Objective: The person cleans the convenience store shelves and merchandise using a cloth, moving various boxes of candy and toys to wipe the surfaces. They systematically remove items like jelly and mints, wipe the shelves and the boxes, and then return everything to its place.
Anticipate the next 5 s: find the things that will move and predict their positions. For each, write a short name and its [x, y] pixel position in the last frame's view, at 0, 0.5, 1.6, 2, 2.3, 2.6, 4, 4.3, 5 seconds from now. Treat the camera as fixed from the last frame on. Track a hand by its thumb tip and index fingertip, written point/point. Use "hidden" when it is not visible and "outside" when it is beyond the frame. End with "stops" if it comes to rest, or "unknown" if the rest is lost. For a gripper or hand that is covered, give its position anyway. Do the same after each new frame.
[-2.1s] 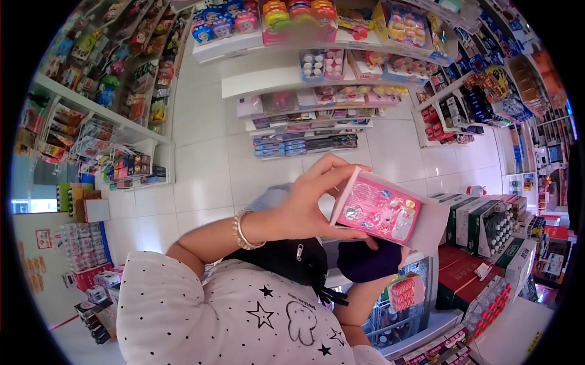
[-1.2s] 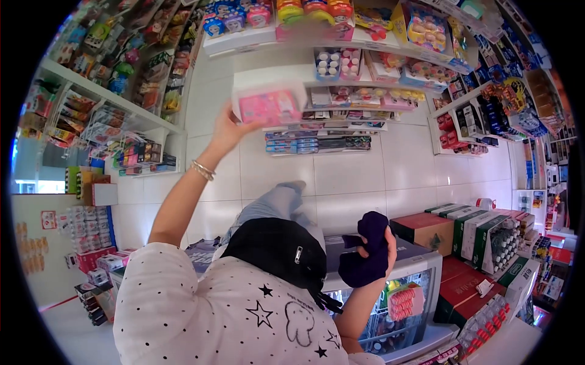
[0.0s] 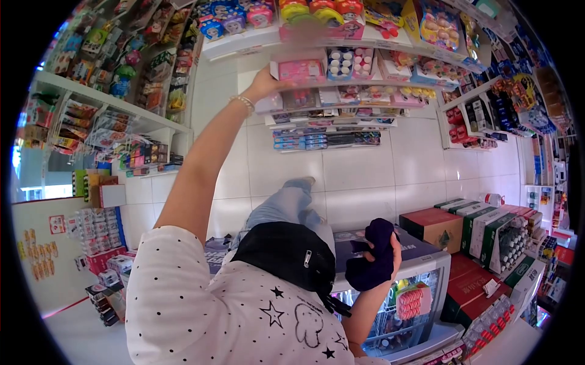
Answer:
dark purple cloth: [372, 256] [375, 262] [367, 272] [375, 272] [373, 304] [349, 328] [408, 327] [425, 347] outside
box of strawberry jelly cups: [412, 302] [412, 302] [412, 302] [412, 302] [412, 302] [412, 302] [434, 308] [461, 322] [488, 338]
left hand: [294, 85]/[286, 67] [303, 108]/[275, 81] [298, 136]/[282, 103] [371, 189]/[359, 192] [405, 263]/[404, 259] [406, 291]/[414, 285] [444, 298]/[443, 295] [474, 310]/[474, 305] [514, 333]/[507, 334]
right hand: [396, 235]/[383, 225] [399, 241]/[386, 230] [391, 248]/[377, 238] [401, 258]/[388, 248] [392, 302]/[386, 293] [363, 331]/[360, 324] [414, 325]/[425, 331] [433, 346]/[446, 344] outside

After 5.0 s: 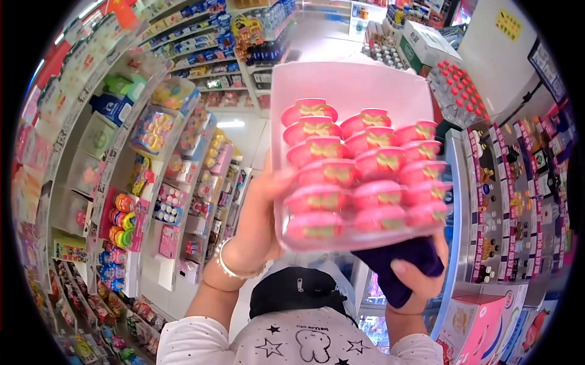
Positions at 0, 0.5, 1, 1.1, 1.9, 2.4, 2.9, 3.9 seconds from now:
dark purple cloth: [402, 266] [342, 252] [204, 299] [192, 318] [158, 346] outside [198, 342] [225, 328]
box of strawberry jelly cups: [358, 160] [248, 198] [162, 247] [154, 255] [111, 295] [131, 337] [157, 358] [182, 325]
left hand: [267, 171]/[319, 151] [195, 249]/[216, 214] [153, 285]/[161, 263] [148, 293]/[154, 273] [97, 323]/[101, 296] [102, 351]/[98, 323] outside/[124, 343] [183, 344]/[182, 332]
right hand: [398, 267]/[416, 195] [335, 250]/[340, 180] [211, 302]/[183, 291] [202, 320]/[170, 309] [173, 355]/[162, 364] outside [174, 339]/[140, 305] [212, 321]/[213, 323]

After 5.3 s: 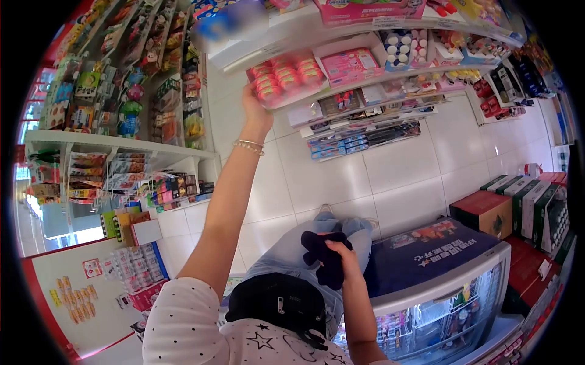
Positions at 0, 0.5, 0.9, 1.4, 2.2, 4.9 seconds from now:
pink candy display box: [348, 64] [348, 64] [348, 64] [348, 64] [349, 65] [372, 59]
dark purple cloth: [326, 257] [323, 257] [375, 258] [436, 247] [454, 108] [442, 99]
left hand: [251, 82]/[262, 76] [252, 82]/[263, 76] [243, 93]/[257, 86] [352, 156]/[351, 154] [372, 76]/[373, 65] unknown
right hand: [329, 243]/[319, 238] [328, 244]/[317, 238] [392, 238]/[380, 235] [456, 231]/[441, 229] [431, 86]/[430, 68] [407, 65]/[413, 64]

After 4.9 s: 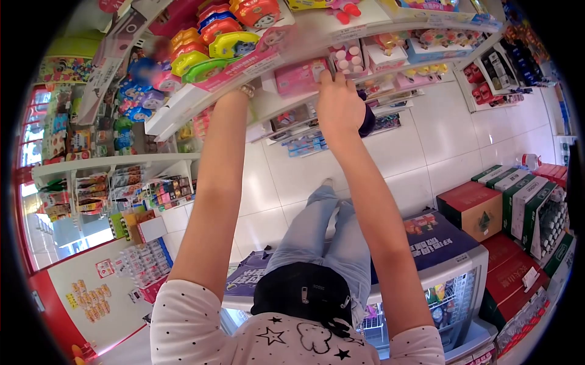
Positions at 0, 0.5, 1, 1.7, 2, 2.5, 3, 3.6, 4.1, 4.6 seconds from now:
pink candy display box: [300, 78] [301, 77] [300, 77] [296, 81] [311, 79] [293, 84] [296, 82] [307, 78] [286, 84] [273, 86]
dark purple cloth: [366, 117] [361, 118] [356, 123] [313, 123] [330, 119] [344, 121] [337, 119] [315, 114] [315, 116] [362, 109]
blue box of white-capped mint bottles: hidden hidden hidden hidden hidden [278, 80] [280, 79] hidden hidden [303, 68]
right hand: [321, 87]/[328, 84] [314, 93]/[317, 86] [312, 96]/[315, 84] [308, 109]/[310, 89] [312, 107]/[315, 88] [314, 108]/[315, 90] [311, 108]/[313, 89] [309, 108]/[314, 87] [311, 105]/[320, 84] [315, 78]/[313, 66]

